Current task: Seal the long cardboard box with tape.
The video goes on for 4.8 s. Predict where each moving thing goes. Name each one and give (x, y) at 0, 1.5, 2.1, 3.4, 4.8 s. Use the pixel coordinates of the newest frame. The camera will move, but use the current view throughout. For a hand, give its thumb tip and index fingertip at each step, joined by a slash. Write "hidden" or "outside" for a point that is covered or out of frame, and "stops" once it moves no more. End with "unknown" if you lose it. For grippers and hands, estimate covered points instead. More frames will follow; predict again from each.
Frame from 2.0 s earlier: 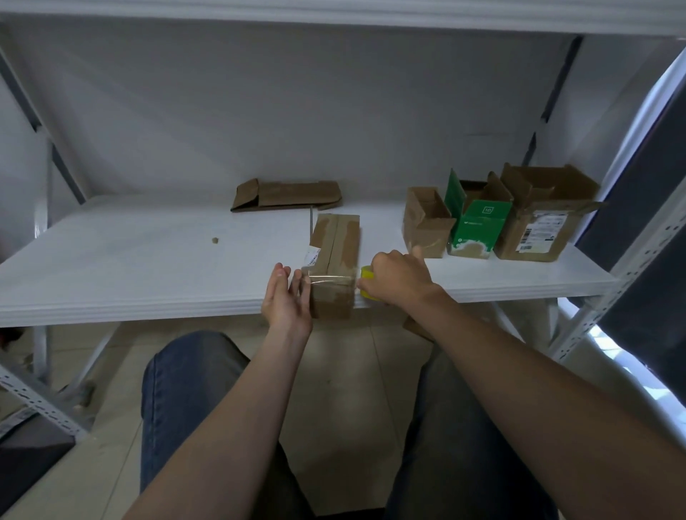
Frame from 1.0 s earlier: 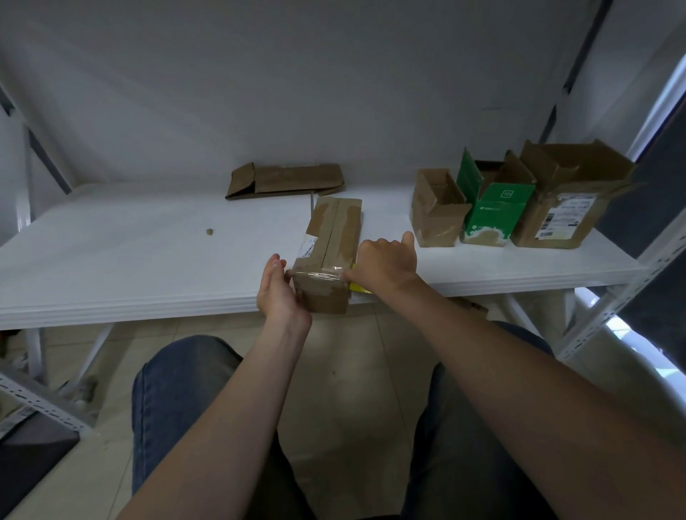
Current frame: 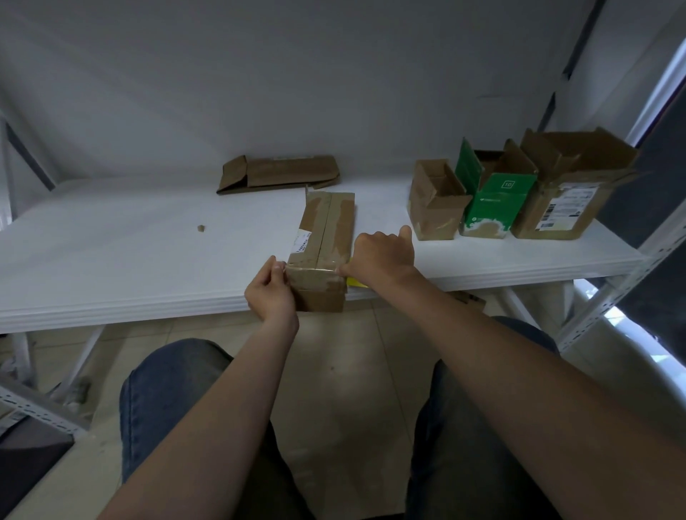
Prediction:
narrow cardboard box with white label: (322, 250) (332, 249) (329, 244) (322, 237) (330, 161)
yellow tape roll: (357, 280) (377, 271) (378, 266) (378, 264) (301, 206)
left hand: (279, 267)/(276, 262) (344, 270)/(335, 261) (354, 268)/(325, 262) (335, 227)/(321, 215) (328, 132)/(309, 88)
right hand: (337, 261)/(364, 259) (365, 273)/(381, 266) (371, 272)/(388, 264) (343, 252)/(368, 216) (303, 152)/(332, 87)

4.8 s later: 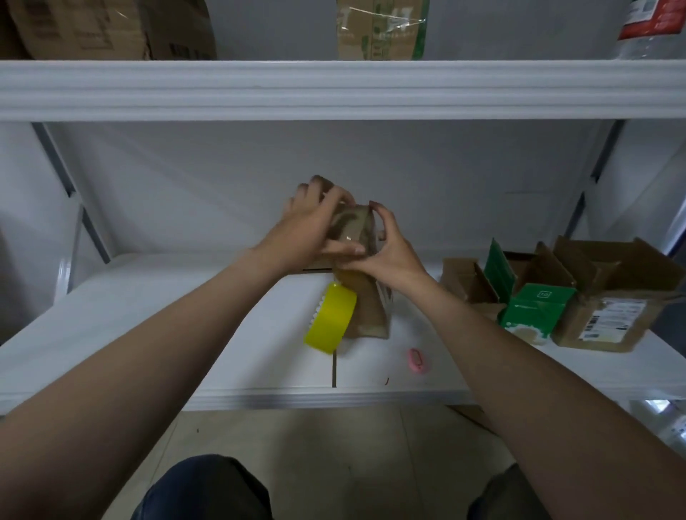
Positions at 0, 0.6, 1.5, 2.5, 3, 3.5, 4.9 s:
narrow cardboard box with white label: (362, 273) (363, 290) (366, 271) (358, 332) (357, 339) (350, 328) (350, 326)
yellow tape roll: (331, 317) (321, 320) (299, 310) (262, 322) (261, 331) stops
left hand: (362, 252)/(347, 210) (340, 272)/(343, 280) (303, 273)/(310, 275) (277, 329)/(294, 326) (330, 317)/(331, 329) (358, 339)/(343, 338) (338, 329)/(334, 336)
right hand: (337, 264)/(367, 206) (344, 254)/(385, 221) (342, 275)/(379, 209) (362, 352)/(321, 322) (379, 335)/(367, 312) (353, 333)/(376, 297) (361, 332)/(362, 337)

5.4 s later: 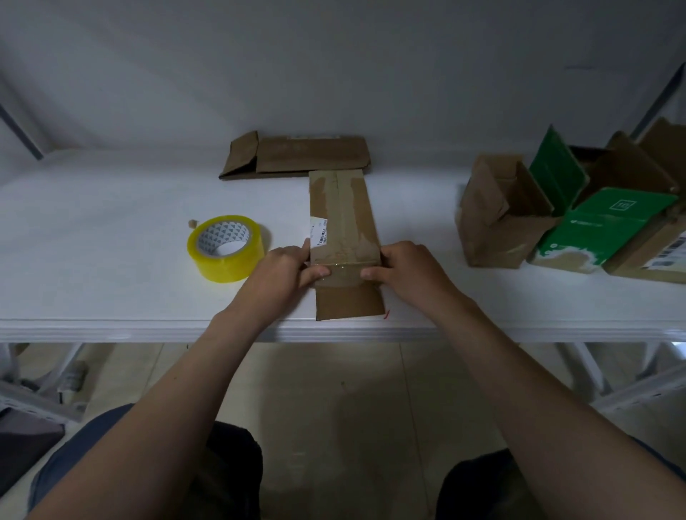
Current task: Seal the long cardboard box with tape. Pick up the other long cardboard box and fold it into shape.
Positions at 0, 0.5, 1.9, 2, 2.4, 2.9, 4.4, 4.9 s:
narrow cardboard box with white label: (345, 242) (341, 238) (340, 124) (343, 150) (347, 139) (369, 166) (433, 198) (419, 177)
left hand: (327, 266)/(313, 264) (307, 230)/(310, 243) (235, 86)/(284, 114) (246, 93)/(285, 129) (387, 243)/(291, 111) (320, 185)/(316, 146) (358, 177)/(368, 174) (263, 182)/(277, 177)
right hand: (360, 272)/(364, 263) (374, 229)/(372, 248) (455, 85)/(412, 121) (441, 96)/(399, 131) (373, 190)/(395, 93) (346, 228)/(412, 125) (461, 175)/(448, 181) (371, 189)/(357, 183)

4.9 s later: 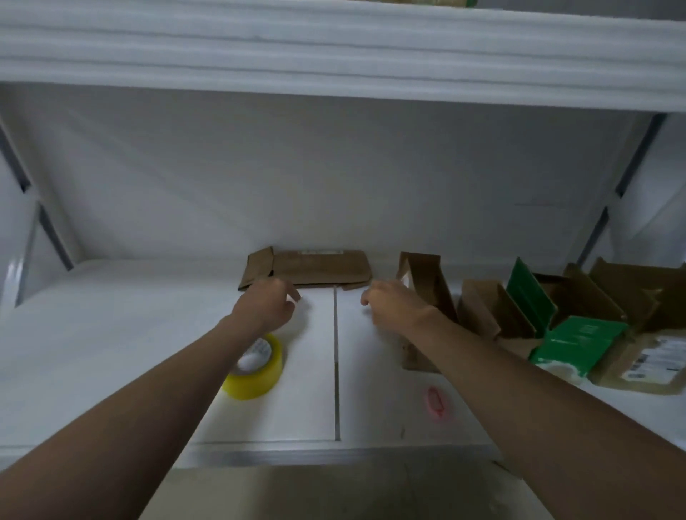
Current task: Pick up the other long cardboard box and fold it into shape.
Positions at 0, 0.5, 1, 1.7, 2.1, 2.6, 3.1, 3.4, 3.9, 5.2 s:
long cardboard box with printed characters: (307, 268) (303, 266) (302, 260) (295, 252) (300, 248) (301, 282) (326, 378) (344, 400) (358, 394) (349, 381)
left hand: (287, 302)/(298, 297) (293, 302)/(293, 286) (296, 290)/(293, 277) (282, 273)/(282, 248) (248, 263)/(234, 258) (214, 264)/(208, 250) (225, 336)/(214, 322) (236, 345)/(234, 354) (250, 360)/(264, 367) (254, 349)/(274, 310)
right hand: (380, 309)/(367, 302) (349, 302)/(341, 287) (344, 286)/(342, 277) (339, 268)/(334, 255) (321, 229)/(332, 233) (356, 245)/(352, 250) (387, 324)/(381, 312) (395, 368)/(396, 345) (399, 361)/(409, 345) (407, 360)/(403, 321)

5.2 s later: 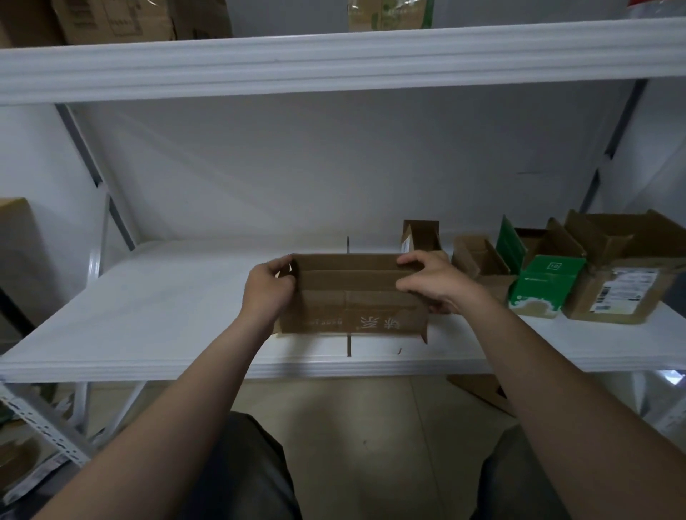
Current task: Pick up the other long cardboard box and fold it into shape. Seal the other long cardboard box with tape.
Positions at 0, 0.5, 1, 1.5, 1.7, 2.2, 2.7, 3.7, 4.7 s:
long cardboard box with printed characters: (352, 297) (323, 298) (360, 314) (356, 314) (353, 313) (344, 320) (340, 323) (346, 323) (333, 331)
left hand: (283, 279)/(297, 254) (250, 269)/(259, 250) (309, 290)/(304, 276) (289, 294)/(302, 282) (284, 295)/(310, 290) (292, 280)/(299, 290) (291, 270)/(309, 295) (296, 289)/(291, 286) (281, 316)/(283, 306)
right hand: (396, 286)/(395, 261) (378, 275)/(370, 261) (408, 281)/(410, 276) (396, 289)/(405, 277) (393, 286)/(392, 285) (370, 313)/(380, 305) (341, 342)/(348, 340) (389, 306)/(406, 270) (352, 339)/(364, 323)

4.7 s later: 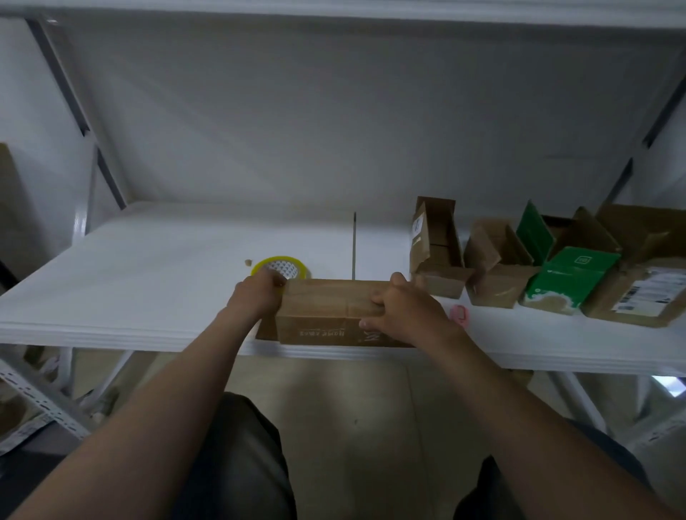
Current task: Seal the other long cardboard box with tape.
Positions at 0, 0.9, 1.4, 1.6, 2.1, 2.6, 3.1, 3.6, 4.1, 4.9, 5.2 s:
yellow tape roll: (281, 272) (345, 230) (367, 236) (369, 233) (363, 237) (368, 236) stops
long cardboard box with printed characters: (337, 312) (338, 296) stops
left hand: (281, 292)/(283, 281) (344, 239)/(341, 244) (360, 227)/(370, 255) (369, 230)/(365, 251) (366, 243)/(365, 249) (371, 253)/(368, 254) (374, 260)/(374, 253) stops
right hand: (358, 323)/(371, 306) (352, 276)/(350, 278) (376, 227)/(372, 237) (381, 234)/(373, 240) (379, 245)/(368, 240) (371, 244)/(372, 243) (381, 252)/(381, 238) (383, 256)/(379, 245) (379, 256)/(383, 242) stops

